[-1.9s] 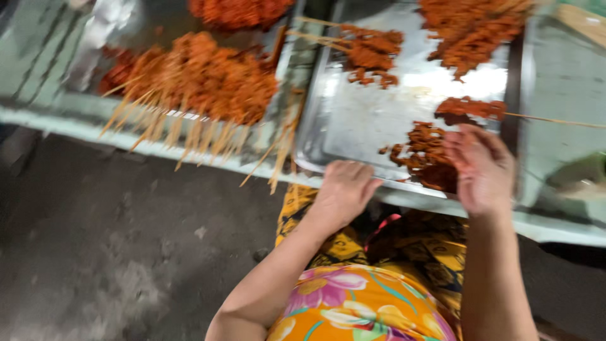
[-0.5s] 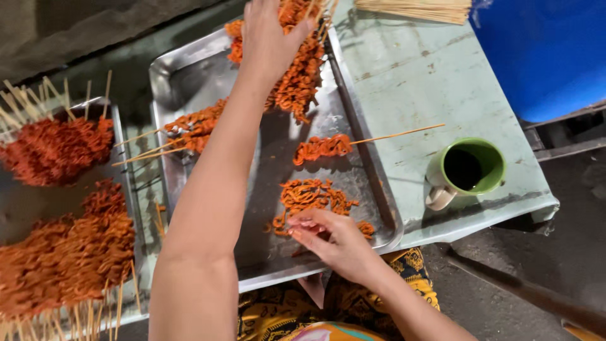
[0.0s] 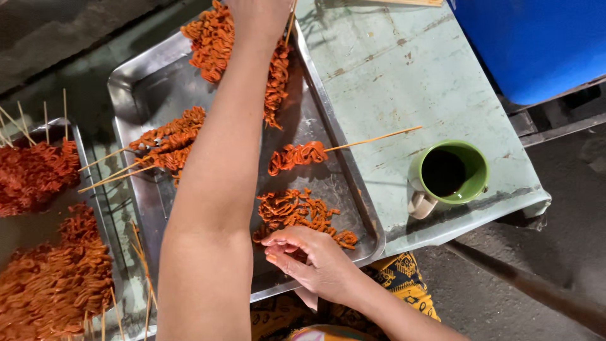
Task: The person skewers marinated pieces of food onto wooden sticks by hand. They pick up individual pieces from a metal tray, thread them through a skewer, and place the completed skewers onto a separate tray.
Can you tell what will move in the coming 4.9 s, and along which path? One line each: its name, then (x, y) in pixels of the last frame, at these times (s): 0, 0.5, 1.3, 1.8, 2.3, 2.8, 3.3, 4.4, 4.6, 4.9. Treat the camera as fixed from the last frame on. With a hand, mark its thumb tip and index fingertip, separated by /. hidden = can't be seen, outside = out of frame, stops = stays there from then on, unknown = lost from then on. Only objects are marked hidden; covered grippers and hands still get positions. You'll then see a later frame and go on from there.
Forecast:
bright orange coiled intestine skewer: hidden hidden (211, 262) (227, 262) stops
loosely threaded orange intestine skewer: hidden hidden hidden hidden (168, 308) (173, 305) (229, 282) (242, 312) (237, 315) (227, 328)
right hand: (270, 260)/(266, 245) (272, 262)/(269, 247) (271, 255)/(267, 243) (267, 254)/(263, 242) (269, 255)/(265, 241) (271, 250)/(268, 237) (259, 292)/(261, 270) (257, 300)/(264, 284) (255, 305)/(262, 285) (253, 305)/(260, 288)

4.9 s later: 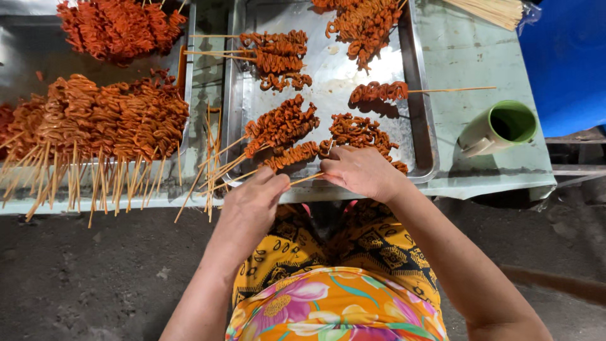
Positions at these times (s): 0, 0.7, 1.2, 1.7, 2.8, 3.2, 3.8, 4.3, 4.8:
bunch of thick orange intestine skewers: (280, 124) (280, 124) (280, 124) (280, 124) (272, 123) (275, 123) (272, 106) (264, 98) (264, 98)
left hand: (283, 189)/(285, 184) (172, 194)/(173, 185) (196, 188)/(195, 166) (219, 206)/(214, 193) (228, 147)/(226, 145) (248, 155)/(240, 150) (228, 123)/(228, 118) (250, 151)/(249, 141) (244, 137)/(241, 136)
right hand: (324, 178)/(330, 170) (339, 151)/(342, 133) (341, 150)/(343, 140) (345, 147)/(348, 139) (344, 153)/(348, 145) (344, 153)/(350, 145) (343, 154)/(347, 146) (344, 152)/(348, 145) (356, 149)/(359, 146)

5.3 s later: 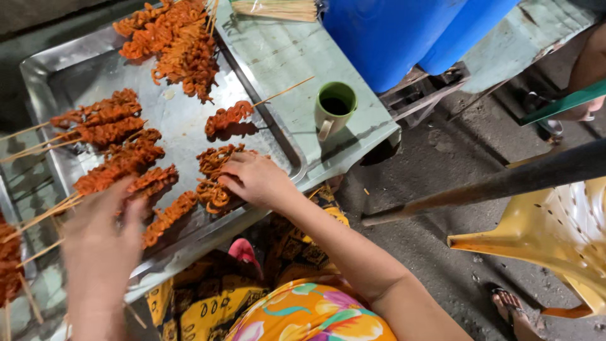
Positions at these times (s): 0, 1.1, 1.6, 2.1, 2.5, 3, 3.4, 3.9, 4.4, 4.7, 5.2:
bright orange coiled intestine skewer: (170, 217) (158, 228) (152, 220) (120, 223) (125, 223) (137, 222) (137, 219) stops
ragged reddish intestine skewer: (113, 134) (113, 134) (113, 134) (113, 134) (113, 134) (113, 134) (113, 134) (113, 134) (86, 133) (104, 150) (73, 164)
left hand: (142, 204)/(133, 189) (109, 274)/(99, 265) (95, 275)/(95, 272) (65, 265)/(61, 266) (77, 262)/(71, 262) (88, 261)/(80, 257) (75, 245)/(72, 244) (40, 171)/(46, 155) (63, 171)/(64, 169) (76, 183)/(77, 180) (60, 199)/(48, 193)
right hand: (223, 180)/(224, 173) (211, 183)/(213, 173) (223, 170)/(220, 165) (229, 156)/(225, 148) (201, 222)/(184, 206) (217, 184)/(215, 172) (214, 197)/(214, 183) (213, 192)/(214, 179) stops

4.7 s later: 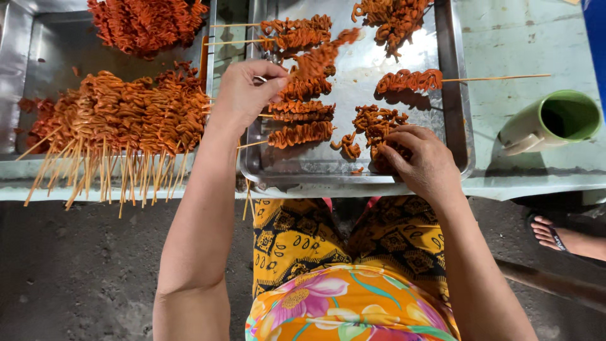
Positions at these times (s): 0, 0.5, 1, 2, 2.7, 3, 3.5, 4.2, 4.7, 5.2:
bright orange coiled intestine skewer: (301, 134) (301, 134) (301, 134) (301, 134) (301, 134) (300, 125) (302, 69) (314, 46) stops
thin dark intestine skewer: (303, 117) (303, 117) (303, 117) (303, 117) (303, 117) (301, 110) (303, 56) (311, 28) stops
bunch of thick orange intestine skewers: (300, 88) (300, 88) (295, 80) (298, 44) (301, 33) stops
ragged reddish intestine skewer: (315, 60) (282, 62) (300, 11) stops
left hand: (283, 81)/(285, 78) (258, 87)/(253, 77) (252, 95)/(250, 77) (254, 44)/(247, 37) (257, 146)/(253, 111) (254, 128)/(253, 120) (252, 69)/(250, 66) (306, 159)/(309, 138) (362, 214)/(361, 206) (348, 198)/(347, 179)
right hand: (383, 149)/(391, 138) (384, 146)/(390, 136) (384, 146)/(391, 135) (385, 146)/(392, 135) (386, 145)/(391, 134) (385, 144)/(392, 134) (384, 145)/(391, 134) (388, 144)/(395, 128) (396, 142)/(403, 131) (396, 138)/(401, 130)

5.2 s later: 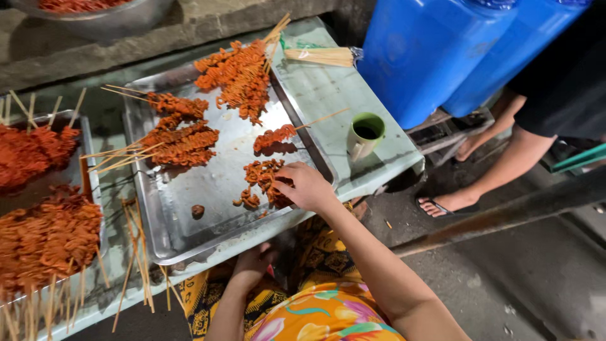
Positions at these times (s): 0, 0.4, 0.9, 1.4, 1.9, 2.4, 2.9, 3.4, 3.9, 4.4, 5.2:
left hand: (274, 254)/(267, 238) (276, 258)/(274, 251) (234, 198)/(231, 185) (234, 200)/(231, 190) (234, 199)/(231, 192) (232, 199)/(230, 193) stops
right hand: (276, 185)/(278, 178) (276, 186)/(278, 178) (273, 188)/(275, 181) (270, 195)/(271, 188) (269, 199)/(269, 194) stops

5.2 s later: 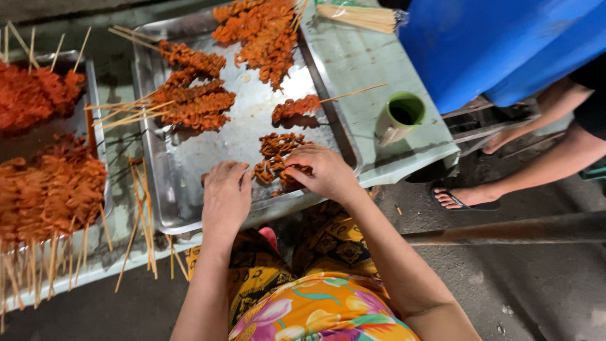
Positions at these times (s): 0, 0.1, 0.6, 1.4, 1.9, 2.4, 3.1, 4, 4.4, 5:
green and clear packet of bamboo skewers: (358, 16) (358, 16) (358, 16) (349, 24) (348, 37) (358, 77) (392, 44) (464, 106) (455, 131) (329, 187)
left hand: (249, 173)/(246, 167) (249, 173)/(245, 166) (248, 171)/(244, 166) (245, 173)/(240, 164) (241, 169)/(236, 161) (242, 168)/(237, 163) (242, 168)/(237, 164) (238, 182)/(236, 180) (218, 165)/(200, 148) (308, 187)/(306, 167)
right hand: (287, 173)/(289, 165) (286, 173)/(288, 165) (298, 154)/(295, 146) (375, 43)/(376, 25) (374, 56)/(370, 41) (382, 90)/(387, 75) (393, 67)/(394, 56) (421, 129)/(426, 133) (445, 125)/(446, 130) (317, 216)/(316, 222)

